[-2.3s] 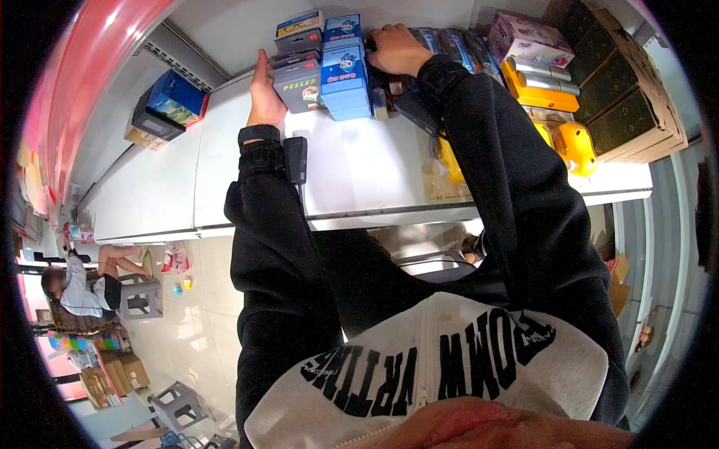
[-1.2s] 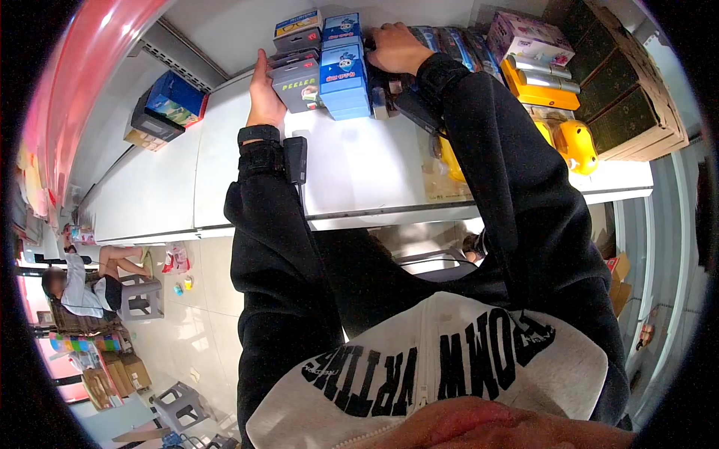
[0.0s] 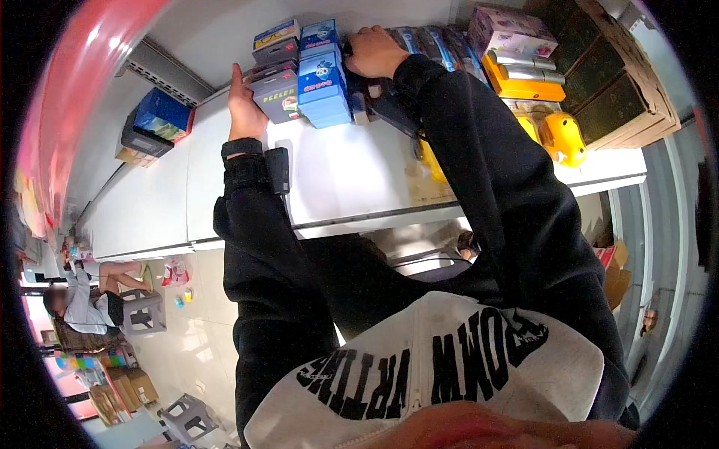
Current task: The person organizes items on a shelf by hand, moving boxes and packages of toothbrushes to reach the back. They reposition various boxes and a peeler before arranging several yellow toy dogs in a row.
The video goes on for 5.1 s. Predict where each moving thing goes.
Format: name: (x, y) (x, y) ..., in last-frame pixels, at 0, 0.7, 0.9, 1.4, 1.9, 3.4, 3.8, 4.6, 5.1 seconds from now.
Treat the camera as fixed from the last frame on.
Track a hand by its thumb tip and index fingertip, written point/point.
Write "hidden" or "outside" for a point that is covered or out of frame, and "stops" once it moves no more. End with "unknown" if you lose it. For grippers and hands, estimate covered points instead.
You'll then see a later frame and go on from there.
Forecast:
blue Disney box: (164, 114) (164, 114) (164, 114) (164, 114) (164, 114) (159, 111) (211, 73) (230, 56) (231, 55)
left hand: (231, 67)/(267, 62) (224, 70)/(260, 61) (215, 72)/(252, 61) (190, 94)/(205, 82) (175, 123)/(156, 138) (187, 112)/(160, 132) (235, 88)/(200, 93) (246, 89)/(230, 84) (249, 89)/(233, 84)

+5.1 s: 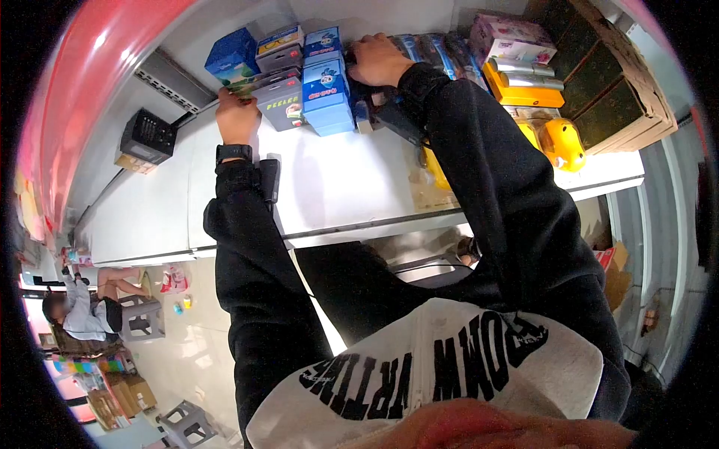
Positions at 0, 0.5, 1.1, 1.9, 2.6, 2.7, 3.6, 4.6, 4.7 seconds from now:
black product box: (148, 136) (148, 136) (146, 137) (146, 136) (159, 126) (156, 129) (197, 93) (203, 86) (203, 86)
left hand: (251, 96)/(235, 90) (244, 115)/(218, 100) (167, 134)/(150, 149) (158, 140)/(144, 151) (176, 128)/(143, 132) (174, 131)/(146, 140) (232, 103)/(195, 108) (238, 102)/(218, 94) (237, 103)/(218, 94)

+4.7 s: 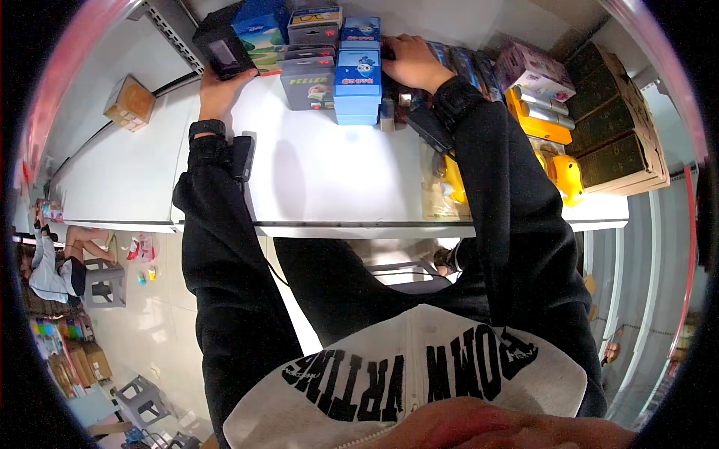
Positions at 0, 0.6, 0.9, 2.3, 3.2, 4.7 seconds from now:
tan box with white top: (129, 103) (127, 102) hidden (143, 120) (343, 46) (286, 69)
left hand: (253, 71)/(234, 57) (141, 109)/(125, 128) (151, 103)/(134, 110) (174, 127)/(144, 144) (278, 106)/(250, 83) (230, 76)/(207, 58)
right hand: (379, 61)/(383, 45) (379, 61)/(387, 43) (394, 67)/(403, 59) (381, 64)/(389, 48) stops

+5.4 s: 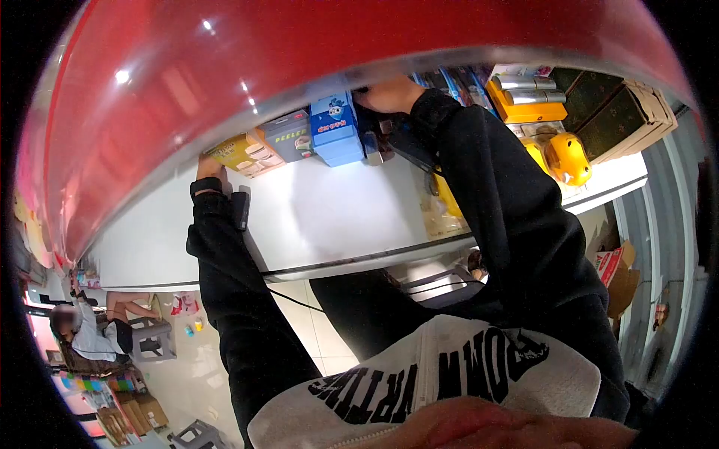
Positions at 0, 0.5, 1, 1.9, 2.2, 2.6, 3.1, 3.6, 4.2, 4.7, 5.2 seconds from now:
black product box: hidden hidden (192, 156) (234, 190) (235, 183) (236, 180) (240, 178) stops
left hand: (225, 151)/(225, 141) (209, 147)/(202, 137) (214, 184)/(199, 163) (261, 233)/(246, 202) (266, 226)/(248, 200) (269, 224)/(250, 201) (276, 215)/(258, 197) (278, 212)/(262, 195) (277, 214)/(254, 195) (271, 211)/(253, 199) (273, 210)/(254, 199)
right hand: (353, 96)/(362, 83) (355, 98)/(362, 81) (355, 97)/(363, 80) (372, 191)/(365, 172) (318, 248)/(307, 222) (297, 230)/(291, 203) (297, 217)/(290, 183) (296, 216)/(291, 185) (298, 215)/(293, 185) (301, 211)/(297, 191) (302, 210)/(297, 194)

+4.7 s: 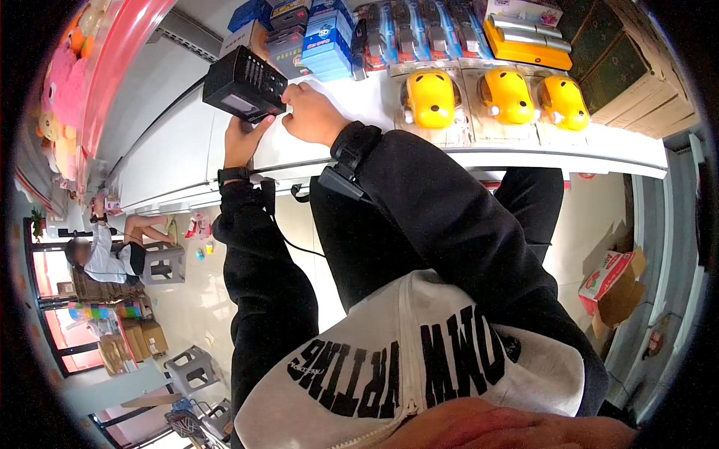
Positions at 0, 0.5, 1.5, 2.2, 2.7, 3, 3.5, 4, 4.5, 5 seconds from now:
left hand: (270, 119)/(258, 110) (270, 118)/(258, 110) (277, 109)/(238, 101) (282, 116)/(244, 106) (279, 125)/(236, 129) (278, 127)/(238, 128) (277, 128)/(240, 129) (218, 127)/(216, 117) (193, 94)/(212, 71) (196, 107)/(210, 73)
right hand: (290, 116)/(289, 99) (291, 115)/(289, 102) (291, 116)/(288, 106) (302, 139)/(299, 134) (329, 161)/(324, 156) (329, 161)/(325, 156) (328, 155)/(321, 151) (317, 164)/(314, 159) (229, 21)/(225, 13) outside

